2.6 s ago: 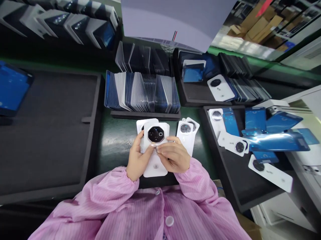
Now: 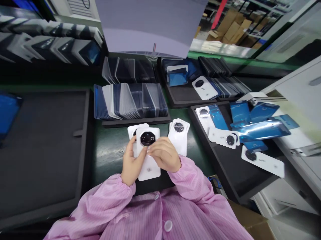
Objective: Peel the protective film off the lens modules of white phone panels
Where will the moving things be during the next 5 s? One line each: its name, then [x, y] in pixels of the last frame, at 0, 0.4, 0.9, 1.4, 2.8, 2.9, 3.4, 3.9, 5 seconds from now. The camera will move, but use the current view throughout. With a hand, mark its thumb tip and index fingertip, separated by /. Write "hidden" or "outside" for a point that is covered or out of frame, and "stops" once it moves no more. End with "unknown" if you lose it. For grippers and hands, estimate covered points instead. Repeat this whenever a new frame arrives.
white phone back panel: [148, 154] [148, 152] [149, 153] [150, 154] [179, 135] stops
right hand: [151, 151]/[149, 155] [149, 156]/[146, 160] [150, 155]/[145, 159] [153, 143]/[156, 126] [151, 139]/[153, 130] [154, 137]/[156, 131] [152, 146]/[150, 149] [150, 154]/[143, 157] [150, 145]/[146, 138]

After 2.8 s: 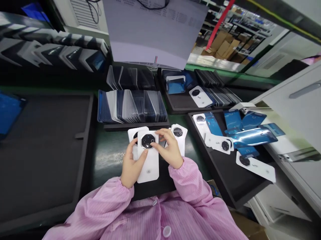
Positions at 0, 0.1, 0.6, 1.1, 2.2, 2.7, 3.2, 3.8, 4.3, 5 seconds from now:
white phone back panel: [148, 157] [148, 156] [146, 155] [144, 153] [145, 153] [178, 137] [172, 138] stops
left hand: [147, 150]/[139, 139] [147, 150]/[140, 139] [145, 148]/[138, 137] [144, 148]/[136, 137] [145, 149]/[136, 139] [144, 147]/[138, 137] [145, 148]/[130, 135] [147, 151]/[130, 134] [146, 149]/[128, 133] [146, 150]/[127, 133]
right hand: [152, 142]/[154, 133] [155, 140]/[156, 135] [152, 148]/[151, 151] [151, 156]/[145, 159] [151, 148]/[148, 141] [178, 130]/[190, 119] [159, 138]/[160, 133] [155, 148]/[154, 151] [152, 157]/[150, 159] [153, 157]/[149, 160]

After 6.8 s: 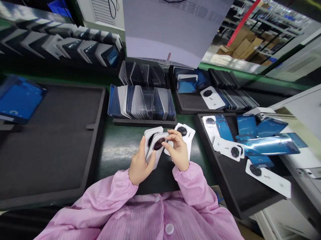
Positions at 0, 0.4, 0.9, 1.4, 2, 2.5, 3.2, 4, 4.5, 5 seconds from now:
white phone back panel: [156, 151] [153, 154] [153, 153] [153, 153] [155, 154] [156, 156] [179, 141] stops
left hand: [154, 154]/[141, 135] [152, 146]/[138, 130] [151, 146]/[136, 129] [151, 147]/[135, 130] [152, 145]/[138, 130] [154, 147]/[140, 131] [152, 145]/[137, 131] stops
right hand: [163, 142]/[166, 140] [158, 153]/[156, 157] [160, 157]/[155, 160] [159, 156]/[155, 160] [160, 145]/[156, 144] [162, 142]/[170, 127] [186, 131]/[192, 126] [161, 151]/[159, 155] [159, 156]/[158, 159] [158, 156]/[158, 159]

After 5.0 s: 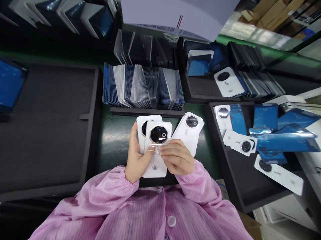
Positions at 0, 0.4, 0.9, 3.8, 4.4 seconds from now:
white phone back panel: [156, 149] [157, 151] [156, 151] [199, 133] [199, 133]
left hand: [157, 144]/[137, 122] [156, 144]/[137, 122] [156, 145]/[136, 123] [161, 148]/[145, 122] [154, 142]/[139, 122]

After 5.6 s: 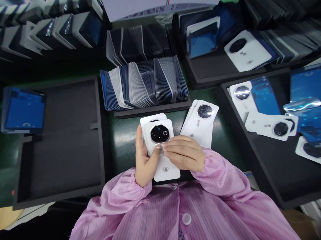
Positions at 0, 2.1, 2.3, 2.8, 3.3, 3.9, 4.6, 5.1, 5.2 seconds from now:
white phone back panel: [163, 151] [200, 126] [200, 126] [200, 126] [200, 126] [200, 126] [200, 126] hidden hidden
white phone back panel: hidden [165, 151] [162, 149] [161, 149] [161, 148] [161, 149] [167, 151] [200, 128] [200, 129]
white phone back panel: hidden hidden hidden hidden hidden hidden [154, 142] [161, 149] [162, 150]
right hand: [166, 155]/[164, 158] [170, 140]/[170, 145] [165, 149]/[162, 155] [165, 156]/[161, 160] [164, 155]/[161, 160] [165, 149]/[161, 154] [171, 136]/[175, 120] [211, 114]/[218, 106] [208, 115]/[216, 106]

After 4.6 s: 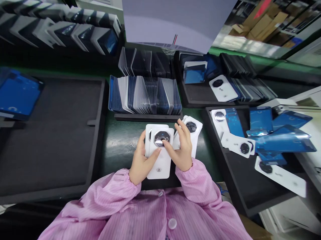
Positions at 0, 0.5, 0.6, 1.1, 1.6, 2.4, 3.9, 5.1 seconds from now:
white phone back panel: [160, 153] [187, 138] stops
white phone back panel: [150, 143] [155, 151] [156, 151] [158, 153] [156, 151] [156, 150] [157, 152] [159, 160]
left hand: [160, 147]/[149, 130] [155, 142]/[151, 136] [156, 143]/[152, 137] [158, 149]/[156, 141] [155, 144]/[152, 138] [155, 145]/[152, 138] [156, 145]/[152, 139] [161, 150]/[153, 140]
right hand: [165, 140]/[171, 126] [196, 128]/[202, 123] [195, 128]/[201, 122] [167, 140]/[169, 142] [162, 153]/[158, 154] [163, 154]/[158, 156] [164, 150]/[161, 153] [261, 16]/[259, 20]

